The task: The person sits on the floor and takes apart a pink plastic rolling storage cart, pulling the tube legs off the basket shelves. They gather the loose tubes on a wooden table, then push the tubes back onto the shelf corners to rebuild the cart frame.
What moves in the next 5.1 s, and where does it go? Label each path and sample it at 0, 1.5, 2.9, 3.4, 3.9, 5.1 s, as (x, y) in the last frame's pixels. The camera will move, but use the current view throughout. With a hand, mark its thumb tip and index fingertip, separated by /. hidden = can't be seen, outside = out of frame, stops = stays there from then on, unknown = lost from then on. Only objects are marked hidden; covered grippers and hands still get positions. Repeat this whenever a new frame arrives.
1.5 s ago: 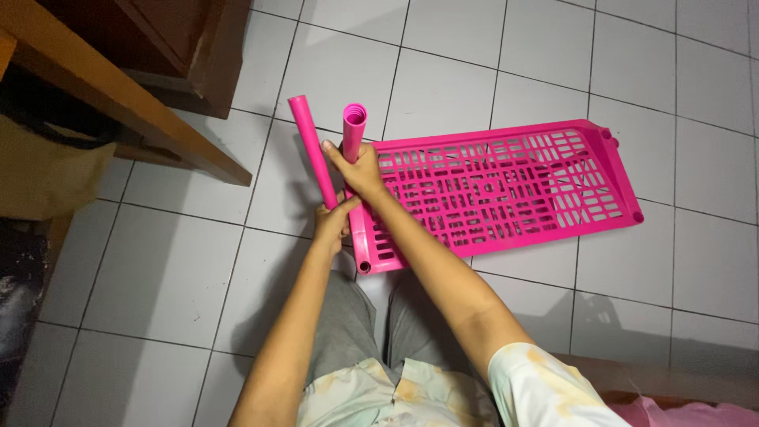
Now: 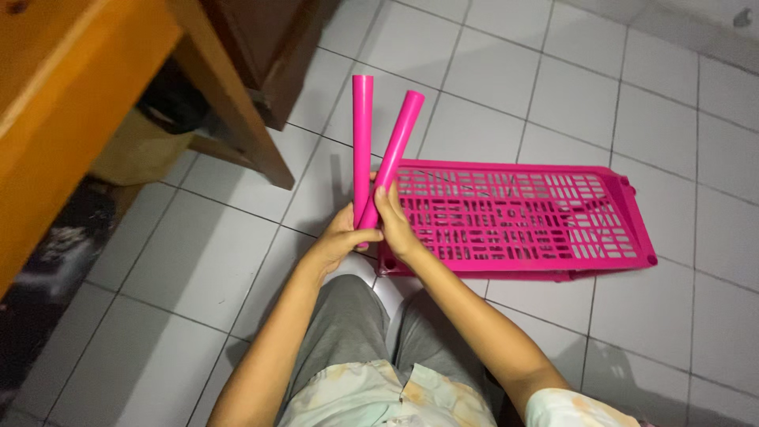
pink slotted plastic shelf: (512, 217) (512, 217) (512, 217) (512, 217) (499, 207) (501, 206)
pink plastic tube: (362, 152) outside outside outside hidden hidden
pink plastic tube: (393, 154) outside outside outside hidden hidden
left hand: (379, 236)/(381, 202) outside outside (228, 338)/(230, 314) (359, 269)/(352, 241) (394, 259)/(391, 250)
right hand: (381, 189)/(370, 176) outside outside (346, 224)/(347, 187) (377, 261)/(380, 231) (379, 254)/(373, 242)

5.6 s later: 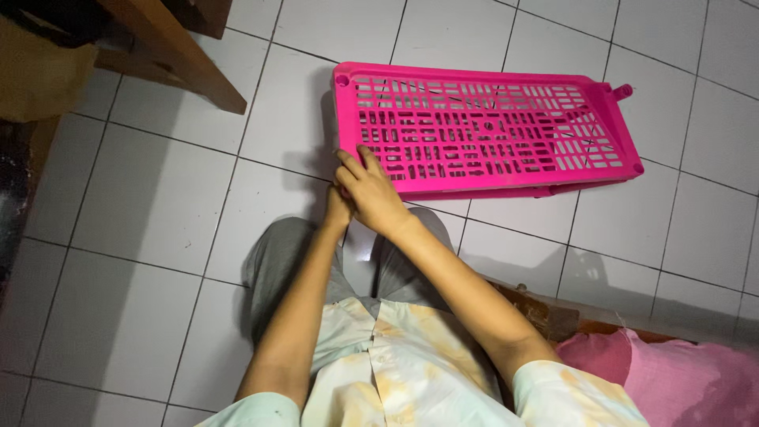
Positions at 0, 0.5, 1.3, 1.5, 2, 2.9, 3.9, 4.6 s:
pink slotted plastic shelf: (486, 128) (472, 121) (454, 113) (451, 111) (466, 123) (439, 146) (473, 142) outside
left hand: (360, 183)/(356, 180) (323, 148)/(303, 119) (328, 104)/(326, 96) (318, 97)/(323, 97) (331, 127)/(326, 106) (297, 153)/(301, 125) (235, 137)/(265, 120) (363, 55)/(414, 30)
right hand: (347, 195)/(340, 179) (343, 202)/(326, 188) (334, 192)/(324, 174) (338, 176)/(320, 153) (346, 184)/(331, 154) (564, 166)/(579, 161) (660, 164)/(660, 156) outside

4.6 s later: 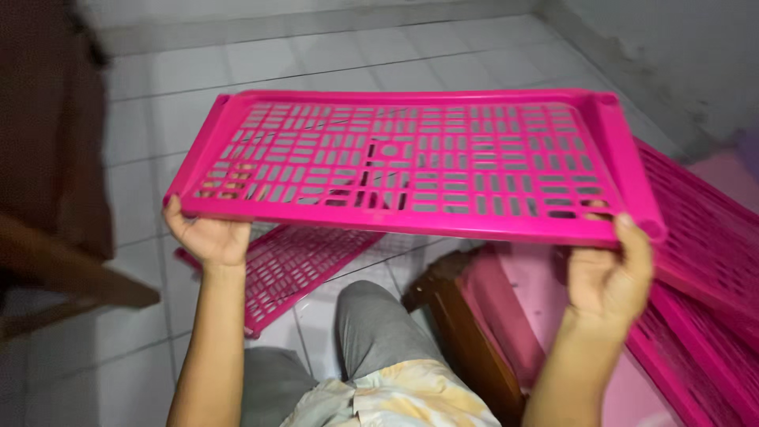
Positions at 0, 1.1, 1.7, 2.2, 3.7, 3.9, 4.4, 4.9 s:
pink slotted plastic shelf: (403, 160) outside outside outside hidden hidden hidden hidden
pink shelf with legs and wheels: (291, 261) (291, 261) (291, 261) (291, 261) (325, 253) (318, 254) (321, 251) (329, 258)
pink plastic tube: (247, 307) (247, 307) (247, 307) (247, 307) (275, 278) (296, 251) (304, 228) (297, 232)
left hand: (171, 197)/(206, 164) (623, 171)/(616, 170) (502, 181)/(493, 169) (275, 258)/(269, 256) (270, 315)/(270, 300) (270, 298)/(268, 291) (264, 283)/(260, 279) (277, 305)/(269, 297)
right hand: (623, 219)/(629, 194) outside (523, 219)/(571, 199) (326, 251)/(316, 206) (273, 270)/(264, 251) (268, 281)/(263, 288) (276, 256)/(285, 282) (278, 263)/(279, 244)

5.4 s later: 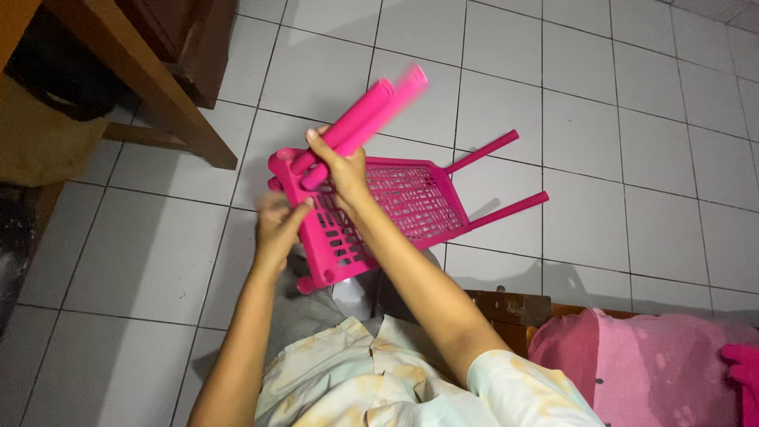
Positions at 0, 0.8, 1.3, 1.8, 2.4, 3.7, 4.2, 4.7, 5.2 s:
pink shelf with legs and wheels: (379, 211) (379, 227) (376, 219) (375, 218) (375, 214) (377, 213) (370, 214) (373, 219) (373, 232)
pink plastic tube: (364, 128) (347, 146) (353, 157) (345, 151) (364, 173) (303, 122) (246, 146) (293, 143) (247, 158)
pink plastic tube: (340, 126) (328, 140) (335, 140) (320, 142) (344, 155) (336, 146) (321, 152) (330, 171) (321, 181)
left hand: (308, 203)/(307, 198) (309, 206)/(283, 182) (310, 201)/(282, 179) (305, 206)/(283, 180) (304, 194)/(291, 185) (315, 202)/(286, 178) (306, 204)/(285, 184) (304, 200)/(282, 181) (308, 224)/(299, 182)
right hand: (311, 135)/(317, 133) (300, 164)/(305, 159) (300, 158)/(308, 154) (291, 170)/(300, 160) (310, 161)/(319, 164) (283, 166)/(298, 183) (276, 194)/(291, 202) (282, 175)/(289, 200) (276, 207)/(292, 212)

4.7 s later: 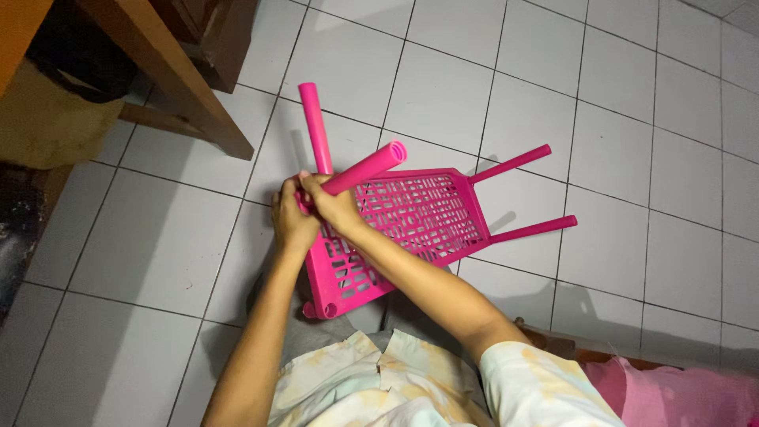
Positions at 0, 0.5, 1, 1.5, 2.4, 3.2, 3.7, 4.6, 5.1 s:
pink shelf with legs and wheels: (397, 231) (395, 244) (378, 247) (356, 243) (323, 243) (316, 251) (317, 248) (338, 246) (352, 259)
pink plastic tube: (318, 142) (270, 154) (355, 143) (278, 125) hidden outside outside outside outside
pink plastic tube: (353, 176) (344, 185) (306, 180) (263, 153) (241, 146) (242, 145) (234, 146) (246, 135) (276, 147)
left hand: (323, 201)/(302, 180) (325, 226)/(319, 182) (299, 209)/(287, 200) (265, 214)/(254, 205) (247, 211)/(235, 204) (239, 214)/(233, 208) (237, 218)/(237, 216) (238, 213)/(224, 203) (257, 227)/(212, 205)
right hand: (304, 174)/(308, 201) (295, 208)/(310, 213) (352, 191)/(359, 129) (316, 187)/(321, 148) outside outside outside (260, 175)/(307, 125) (248, 142)/(253, 171)

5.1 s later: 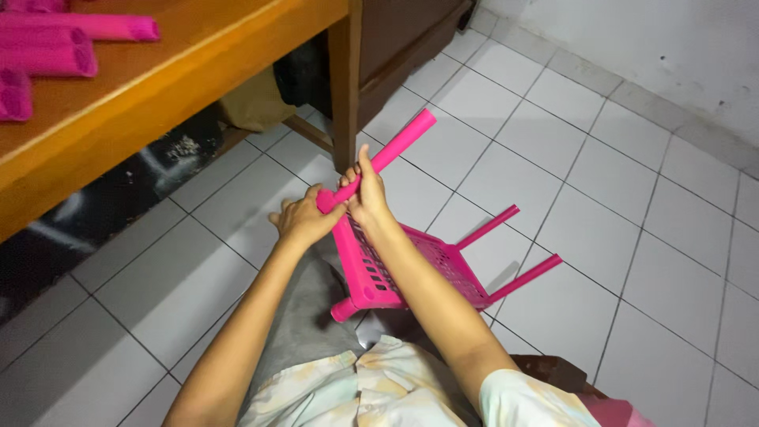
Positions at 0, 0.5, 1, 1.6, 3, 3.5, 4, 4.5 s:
pink shelf with legs and wheels: (403, 267) (407, 264) (403, 258) (402, 254) (400, 250) (387, 252) (361, 250) (345, 249)
pink plastic tube: (382, 158) (393, 159) (396, 168) (395, 174) (390, 194) (393, 159) outside outside
left hand: (343, 212)/(317, 189) (347, 208)/(334, 190) (340, 208)/(331, 194) (341, 227)/(308, 196) (342, 220)/(327, 190) (332, 222)/(318, 193) (309, 216)/(293, 190) (290, 217)/(274, 190)
right hand: (366, 148)/(359, 170) (365, 149)/(370, 180) (355, 170)/(367, 190) (362, 161)/(360, 188) (363, 174)/(356, 196) (352, 179)/(373, 161) (292, 99)/(284, 45) (170, 30)/outside

